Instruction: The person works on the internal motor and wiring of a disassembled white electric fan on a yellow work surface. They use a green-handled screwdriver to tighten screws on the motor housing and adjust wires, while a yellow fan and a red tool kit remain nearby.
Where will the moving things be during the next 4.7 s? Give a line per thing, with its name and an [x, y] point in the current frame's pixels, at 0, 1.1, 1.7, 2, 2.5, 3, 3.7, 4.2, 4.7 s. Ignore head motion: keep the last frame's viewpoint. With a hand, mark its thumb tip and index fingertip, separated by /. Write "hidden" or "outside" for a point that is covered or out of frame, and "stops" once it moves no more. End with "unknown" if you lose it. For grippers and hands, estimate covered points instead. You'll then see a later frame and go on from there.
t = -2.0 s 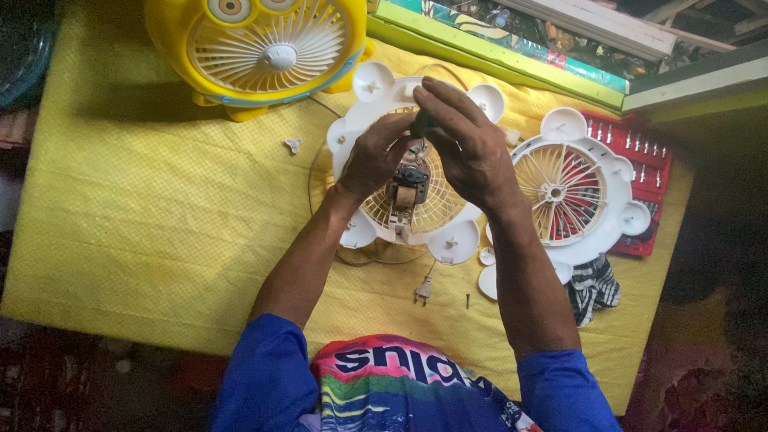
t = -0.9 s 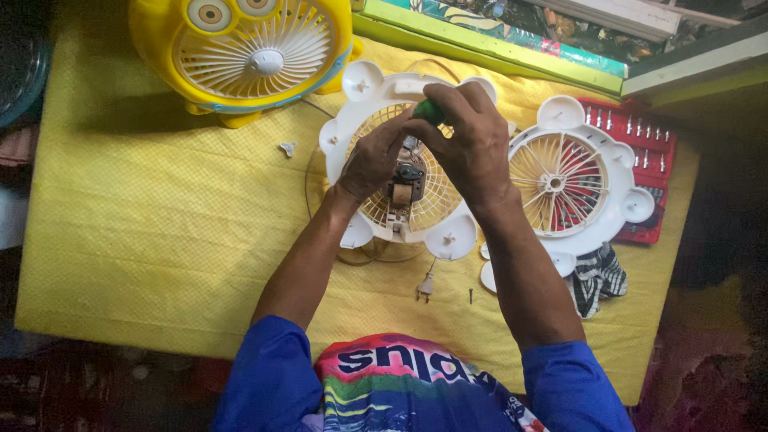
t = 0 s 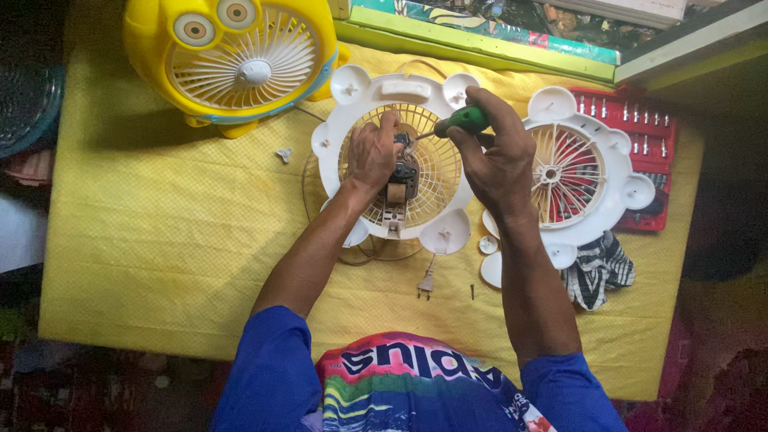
green-handled screwdriver: [456, 122] [450, 124] [431, 130] [437, 121] [435, 120] [435, 114] [425, 115] [424, 124] [434, 115]
left hand: [402, 146]/[396, 121] [399, 149]/[403, 122] [398, 150]/[404, 125] [399, 151]/[405, 127] [399, 151]/[410, 134] [399, 151]/[410, 136] [402, 152]/[409, 129] [398, 151]/[401, 117] [398, 151]/[401, 116]
right hand: [452, 130]/[469, 91] [445, 129]/[463, 90] [425, 145]/[427, 98] [429, 132]/[442, 85] [423, 124]/[432, 82] [427, 121]/[437, 79] [433, 128]/[438, 81] [428, 126]/[424, 89] [441, 121]/[448, 87]

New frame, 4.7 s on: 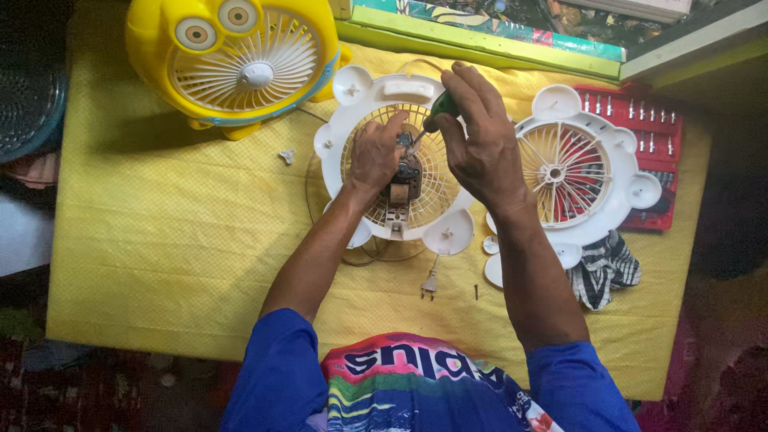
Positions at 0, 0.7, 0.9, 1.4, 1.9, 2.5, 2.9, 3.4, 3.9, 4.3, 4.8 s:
green-handled screwdriver: [437, 114] [433, 118] [430, 124] [447, 116] [454, 114] [452, 117] [437, 118] stops
left hand: [402, 150]/[405, 114] [403, 149]/[407, 115] [402, 149]/[407, 115] [401, 148]/[406, 113] [415, 154]/[408, 120] [399, 149]/[405, 116] [391, 148]/[402, 115] stops
right hand: [444, 120]/[450, 85] [428, 129]/[429, 87] [426, 129]/[424, 94] [443, 124]/[452, 87] [449, 120]/[463, 77] [447, 128]/[467, 81] [431, 130]/[443, 86] [429, 128]/[441, 83] [426, 132]/[435, 88] [426, 132]/[435, 86] [419, 129]/[445, 83]

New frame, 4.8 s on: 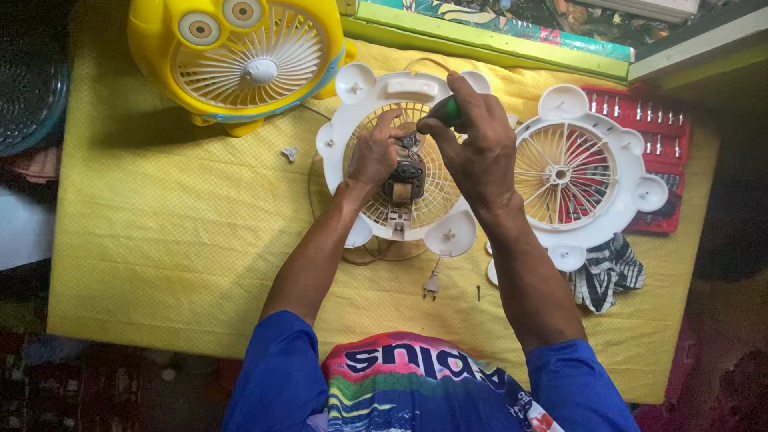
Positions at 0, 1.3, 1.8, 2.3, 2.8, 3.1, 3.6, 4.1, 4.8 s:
green-handled screwdriver: [440, 114] [451, 112] [464, 114] [463, 116] [459, 115] [466, 114] [466, 114] [462, 117] [444, 119]
left hand: [389, 136]/[397, 108] [398, 136]/[401, 107] [421, 138]/[408, 109] [411, 126]/[411, 120] [418, 141]/[409, 115] [414, 142]/[409, 115] [410, 142]/[408, 114] stops
right hand: [423, 123]/[450, 75] [440, 116]/[463, 80] [456, 120]/[477, 85] [455, 123]/[472, 89] [450, 120]/[465, 88] [460, 115]/[476, 84] [457, 120]/[475, 86] [445, 121]/[471, 84] [432, 131]/[445, 91]

